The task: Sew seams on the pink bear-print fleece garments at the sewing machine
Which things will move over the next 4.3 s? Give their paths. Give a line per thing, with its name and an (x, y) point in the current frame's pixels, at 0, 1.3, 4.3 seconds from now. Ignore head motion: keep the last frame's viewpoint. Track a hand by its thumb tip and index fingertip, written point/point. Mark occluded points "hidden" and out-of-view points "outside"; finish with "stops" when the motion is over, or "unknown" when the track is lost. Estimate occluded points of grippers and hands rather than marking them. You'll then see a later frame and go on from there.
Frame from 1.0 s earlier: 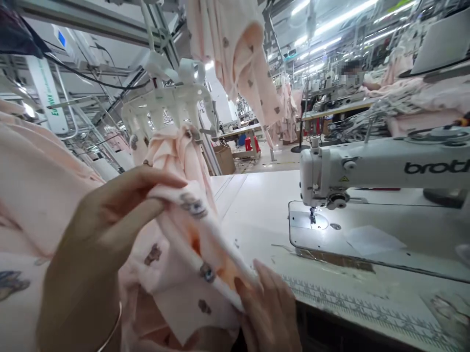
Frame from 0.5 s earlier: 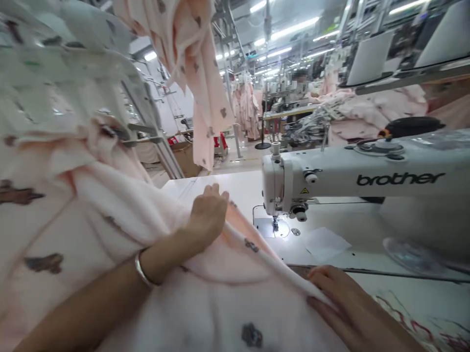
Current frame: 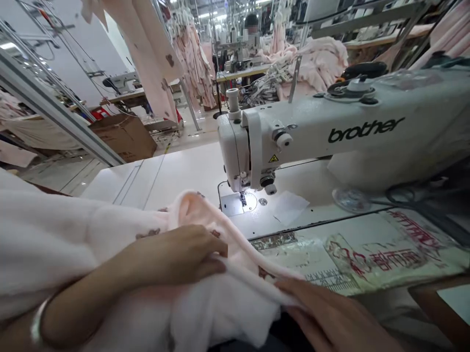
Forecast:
pink bear-print fleece garment: (147, 264) (153, 260) (145, 234)
left hand: (214, 260)/(216, 269) (261, 253)/(257, 254) unknown
right hand: (299, 306)/(280, 296) (279, 255)/(283, 259) (257, 227)/(244, 228)

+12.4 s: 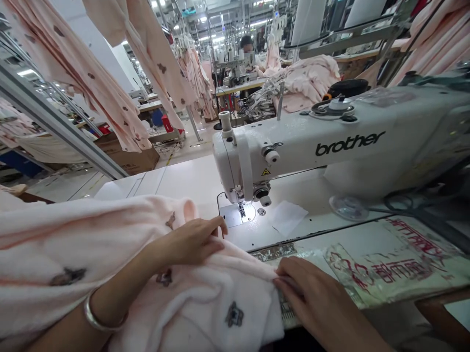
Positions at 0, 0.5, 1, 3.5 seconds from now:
pink bear-print fleece garment: (143, 249) (145, 265) (147, 258) (142, 245)
left hand: (218, 243)/(223, 238) (265, 280)/(261, 267) (266, 271)/(263, 271) (236, 211)/(227, 215)
right hand: (283, 277)/(284, 286) (280, 272)/(282, 274) (281, 272)/(284, 273) (267, 221)/(253, 216)

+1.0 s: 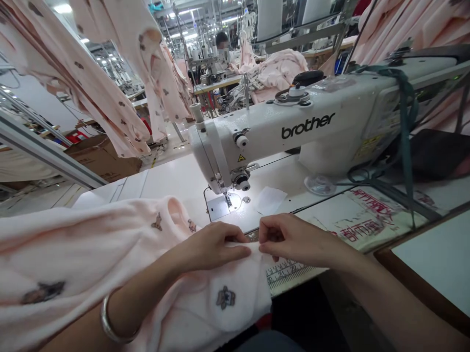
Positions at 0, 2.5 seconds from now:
left hand: (251, 249)/(249, 251) (222, 203)/(213, 208)
right hand: (264, 248)/(267, 249) (250, 207)/(238, 205)

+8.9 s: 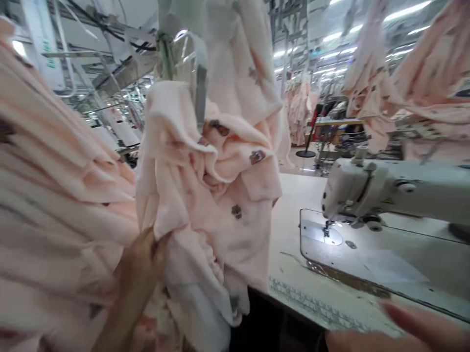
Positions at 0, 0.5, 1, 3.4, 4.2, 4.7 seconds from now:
pink bear-print fleece garment: (209, 205) (119, 221) (217, 234) (260, 194) (265, 206) (266, 207)

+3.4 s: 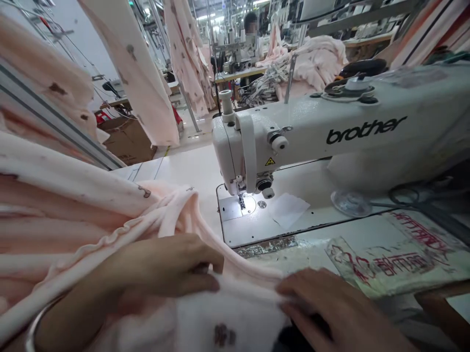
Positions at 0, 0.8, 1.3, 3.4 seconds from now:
pink bear-print fleece garment: (125, 235) (143, 250) (144, 251) (131, 238)
left hand: (213, 281)/(214, 283) (265, 285)/(259, 264) (262, 269)/(261, 269) (236, 203)/(225, 207)

